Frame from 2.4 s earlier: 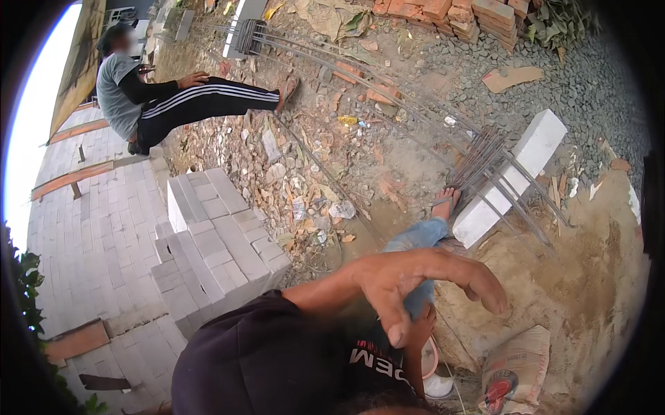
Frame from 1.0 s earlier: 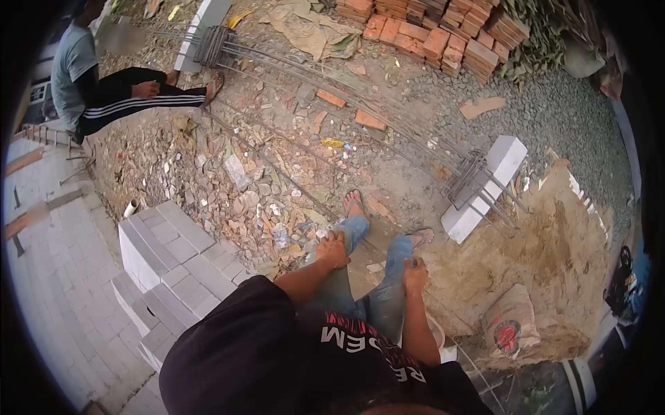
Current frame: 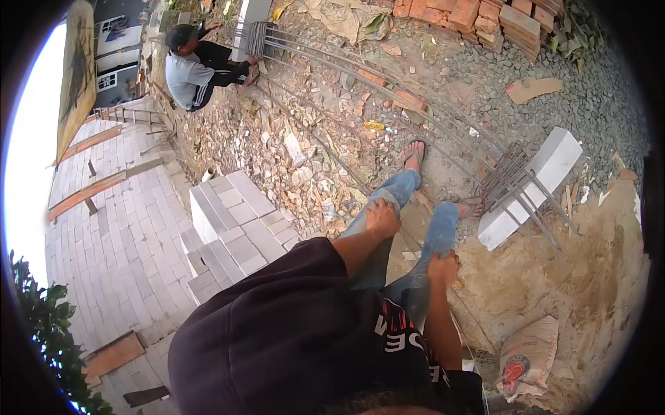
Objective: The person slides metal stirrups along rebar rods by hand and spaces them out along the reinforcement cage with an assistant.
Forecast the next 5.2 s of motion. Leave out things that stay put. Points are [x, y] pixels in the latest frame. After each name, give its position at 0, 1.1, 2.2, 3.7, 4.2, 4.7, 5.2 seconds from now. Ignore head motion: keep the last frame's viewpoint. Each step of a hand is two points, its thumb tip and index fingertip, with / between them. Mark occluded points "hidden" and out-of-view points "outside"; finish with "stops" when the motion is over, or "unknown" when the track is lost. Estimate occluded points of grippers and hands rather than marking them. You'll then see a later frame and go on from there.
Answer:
bunch of metal stirrups: [504, 176] [508, 167] [499, 172] [499, 172] [484, 165] stops
rectangular metal stirrup: hidden hidden [529, 174] [544, 222] stops
left hand: [398, 221]/[387, 204] [395, 206]/[390, 191] [455, 119]/[472, 122] [453, 112]/[478, 119] [455, 114]/[481, 121] stops
right hand: [436, 252]/[450, 248] [496, 180]/[508, 183] [525, 188]/[529, 187] [535, 206]/[542, 209] [491, 170]/[494, 173] [521, 190]/[523, 192] [511, 182]/[516, 185]

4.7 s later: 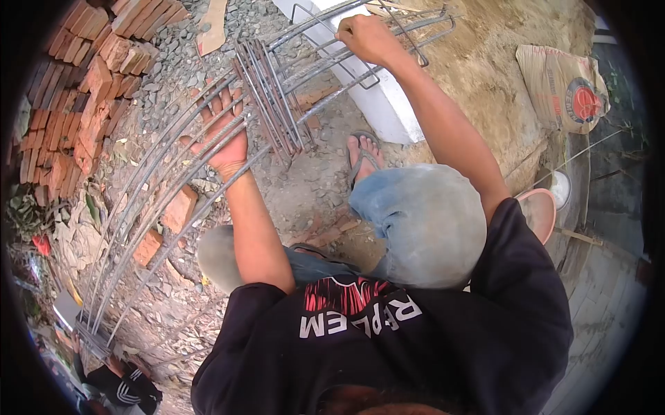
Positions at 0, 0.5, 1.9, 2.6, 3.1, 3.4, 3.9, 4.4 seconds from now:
bunch of metal stirrups: [270, 101] [270, 101] [208, 142] [161, 201] [157, 209] [158, 204] [160, 204] [148, 228]
rectangular metal stirrup: [335, 47] [345, 39] [312, 58] stops
rectangular metal stirrup: hidden hidden hidden [169, 193] [178, 186] [198, 160] [176, 167] [179, 179]
left hand: [176, 139]/[195, 90] [180, 140]/[200, 94] [222, 146]/[233, 141] [177, 192]/[183, 186] [172, 197]/[180, 187] [183, 190]/[191, 181] [183, 192]/[190, 182] [158, 228]/[166, 217]
right hand: [338, 36]/[343, 37] [318, 49]/[326, 43] [232, 114]/[241, 90] [173, 194]/[181, 181] [175, 188]/[191, 189] [195, 168]/[211, 169] [175, 175]/[192, 170] [183, 182]/[198, 175]

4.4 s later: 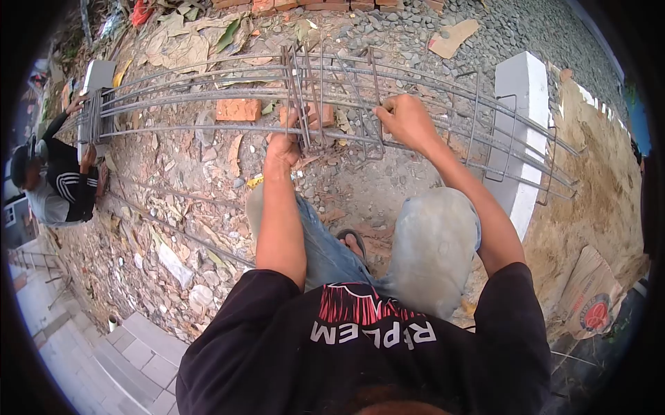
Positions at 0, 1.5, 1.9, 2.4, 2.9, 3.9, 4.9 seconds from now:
bunch of metal stirrups: [296, 99] [303, 96] [303, 96] [303, 96] [303, 96] [303, 96] [304, 82]
rectangular metal stirrup: [374, 104] [405, 105] [409, 105] [418, 111] [421, 117] [433, 120] [464, 125]
rusty metal stirrup: [322, 93] [405, 103] [396, 104] [411, 110] [413, 114] [395, 100] [403, 107]
left hand: [295, 109]/[304, 109] [425, 131]/[417, 130] [400, 126]/[388, 122] [416, 126]/[409, 124] [428, 126]/[422, 126] [400, 113]/[388, 102] [351, 105]/[343, 92]
right hand: [378, 109]/[388, 118] [411, 117]/[405, 125] [410, 118]/[411, 127] [422, 128]/[426, 137] [432, 109]/[440, 119] [443, 106]/[455, 116] [495, 101]/[493, 106]

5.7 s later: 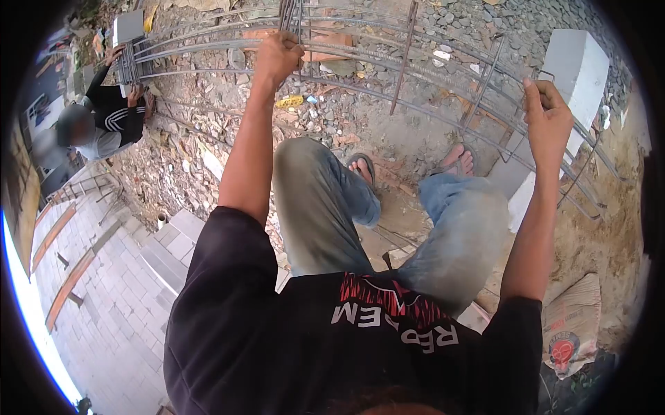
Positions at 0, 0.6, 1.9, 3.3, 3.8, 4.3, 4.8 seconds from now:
bunch of metal stirrups: [290, 26] [283, 23] [260, 40] [227, 29] stops
rectangular metal stirrup: hidden hidden [288, 24] [282, 46] [284, 50] [304, 38] [304, 38]
rusty metal stirrup: hidden hidden hidden [257, 45] [255, 50] [281, 41] [278, 34]
left hand: [303, 48]/[299, 43] [291, 42]/[275, 43] [264, 58]/[268, 58] [259, 59]/[260, 62] [249, 69]/[250, 70] [270, 64]/[274, 64] [264, 62]/[266, 59]
right hand: [525, 80]/[525, 88] [355, 74]/[369, 81] [275, 45]/[287, 48] [282, 43]/[283, 49] [285, 51]/[287, 55] [267, 65]/[272, 66] [267, 56]/[277, 58]

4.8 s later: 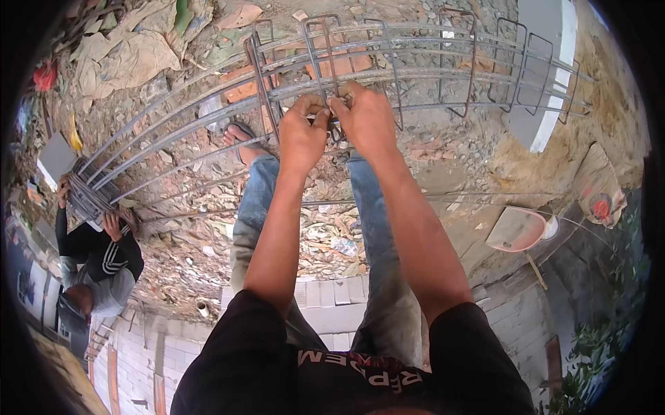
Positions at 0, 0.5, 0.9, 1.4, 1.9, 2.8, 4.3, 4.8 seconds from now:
bunch of metal stirrups: [263, 83] [263, 83] [263, 83] [263, 83] [263, 83] [227, 93] [183, 124] [176, 120]
rusty metal stirrup: [331, 71] [350, 75] [345, 80] [345, 75] [362, 80] [328, 73] [323, 85] [323, 85]
left hand: [328, 112]/[325, 107] [318, 115]/[316, 107] [322, 118]/[319, 111] [318, 116]/[311, 115] [307, 120]/[303, 114] [259, 138]/[256, 136] [205, 143]/[206, 143] [198, 137]/[206, 129]
right hand: [335, 104]/[346, 102] [348, 96]/[348, 96] [339, 96]/[336, 98] [334, 105]/[341, 113] [356, 77]/[362, 85] [325, 105]/[338, 107] [223, 132]/[229, 131] [219, 124]/[223, 123]

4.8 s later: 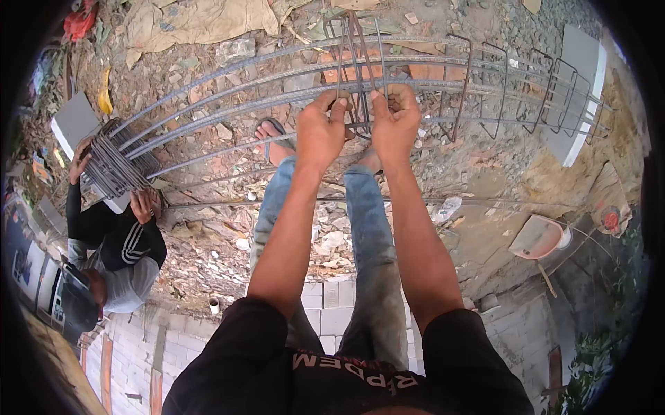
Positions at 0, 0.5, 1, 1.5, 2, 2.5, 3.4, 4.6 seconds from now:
bunch of metal stirrups: [356, 73] [361, 67] [374, 68] [412, 69] [422, 94] [416, 81] [417, 86] hidden
rectangular metal stirrup: [382, 67] [428, 74] [407, 60] [427, 64] [440, 80] [439, 76] [433, 73] [429, 79]
left hand: [345, 102]/[347, 97] [350, 101]/[347, 101] [337, 109]/[337, 107] [354, 101]/[342, 95] [401, 102]/[400, 101] [399, 126]/[402, 125] [398, 129]/[400, 121] [415, 115]/[404, 99]
right hand: [375, 95]/[379, 96] [413, 96]/[410, 97] [389, 75]/[392, 73] [418, 77]/[420, 75] [427, 81]/[431, 78] [417, 84]/[430, 84] [422, 85]/[431, 82] [431, 95]/[426, 96]

